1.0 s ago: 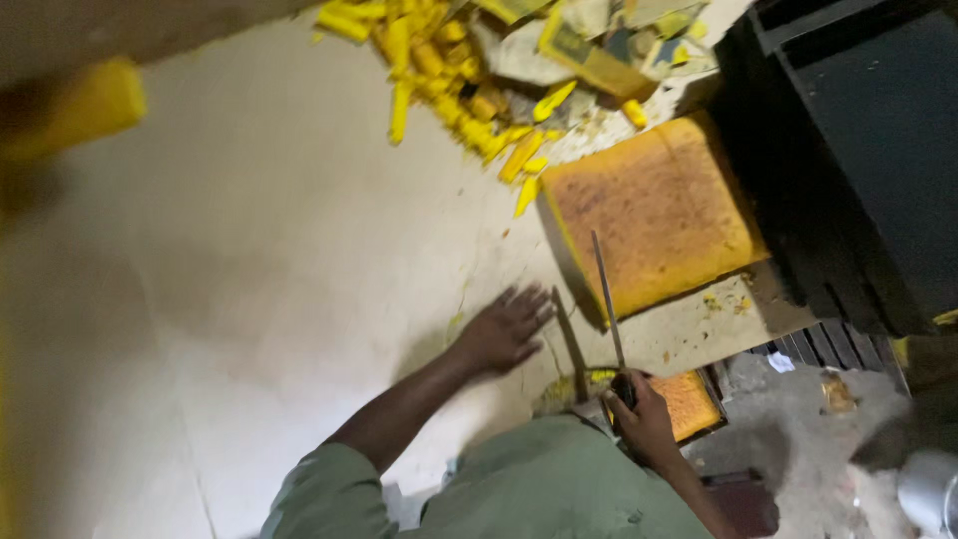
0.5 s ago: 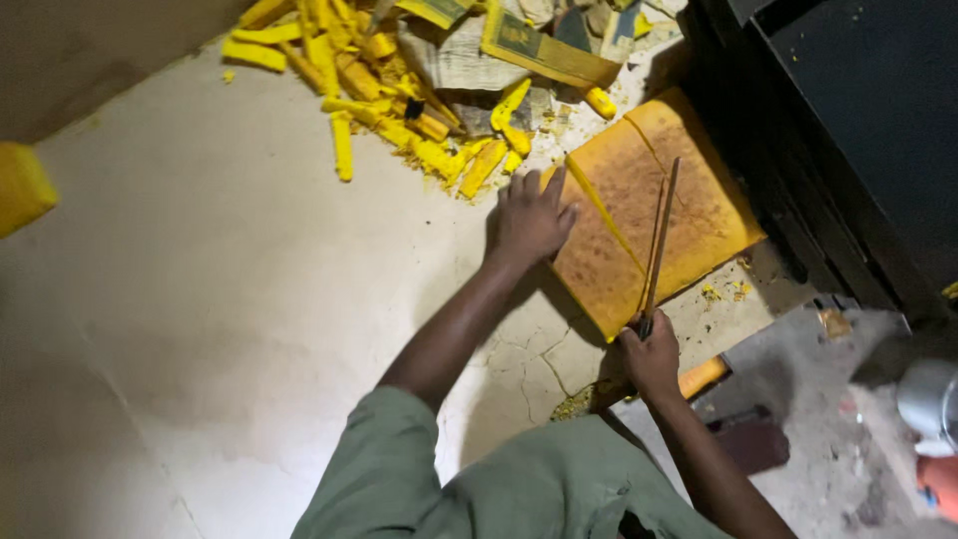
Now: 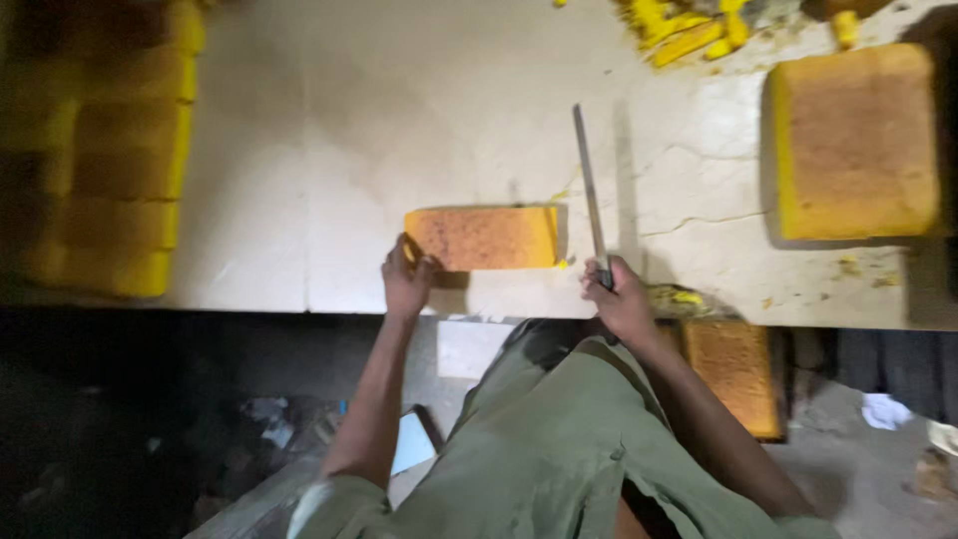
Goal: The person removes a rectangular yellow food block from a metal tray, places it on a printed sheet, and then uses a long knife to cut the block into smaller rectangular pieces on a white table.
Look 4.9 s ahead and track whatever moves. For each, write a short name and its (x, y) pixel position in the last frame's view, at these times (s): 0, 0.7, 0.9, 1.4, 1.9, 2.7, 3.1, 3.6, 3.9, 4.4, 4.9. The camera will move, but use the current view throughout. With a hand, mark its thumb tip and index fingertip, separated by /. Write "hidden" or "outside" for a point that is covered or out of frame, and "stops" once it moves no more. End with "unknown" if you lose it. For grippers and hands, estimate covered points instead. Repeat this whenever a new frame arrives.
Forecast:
long knife: (591, 198) (536, 270) (529, 238) (522, 295) (565, 296) (508, 298) (506, 230) (506, 259) (488, 234) (508, 230) (500, 271)
narrow yellow cake block with browned top: (482, 238) (437, 255) (431, 263) (431, 261) (420, 260) (425, 264) (425, 265) (430, 260) stops
left hand: (433, 256)/(404, 228) (489, 290)/(493, 218) (496, 268)/(494, 223) (500, 266)/(498, 223) (507, 271)/(507, 252) (486, 258)/(481, 220) (483, 261)/(477, 220) stops
right hand: (587, 282)/(587, 268) (536, 348)/(550, 334) (529, 319)/(542, 305) (519, 375)/(528, 349) (540, 368)/(559, 350) (494, 387)/(520, 336) (502, 314)/(519, 288) (503, 350)/(519, 314) (476, 332)/(502, 291) (497, 323)/(515, 289) (497, 359)/(513, 317)

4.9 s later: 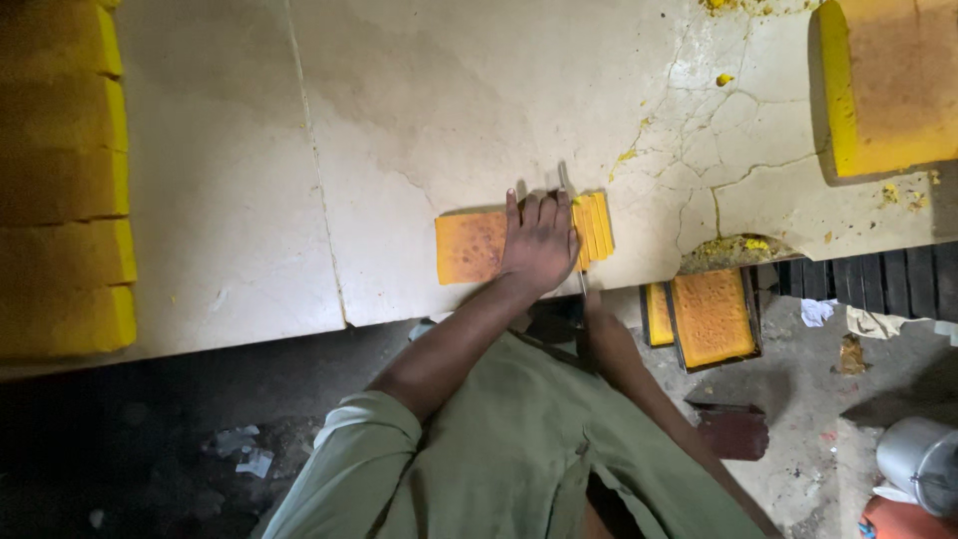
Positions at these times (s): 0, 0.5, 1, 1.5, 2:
long knife: (576, 247) (590, 286) (569, 205) (568, 202) (568, 252)
right hand: (587, 338)/(598, 292) (584, 374)/(600, 318) (573, 312)/(590, 266) (569, 301)/(588, 253) (561, 343)/(589, 297)

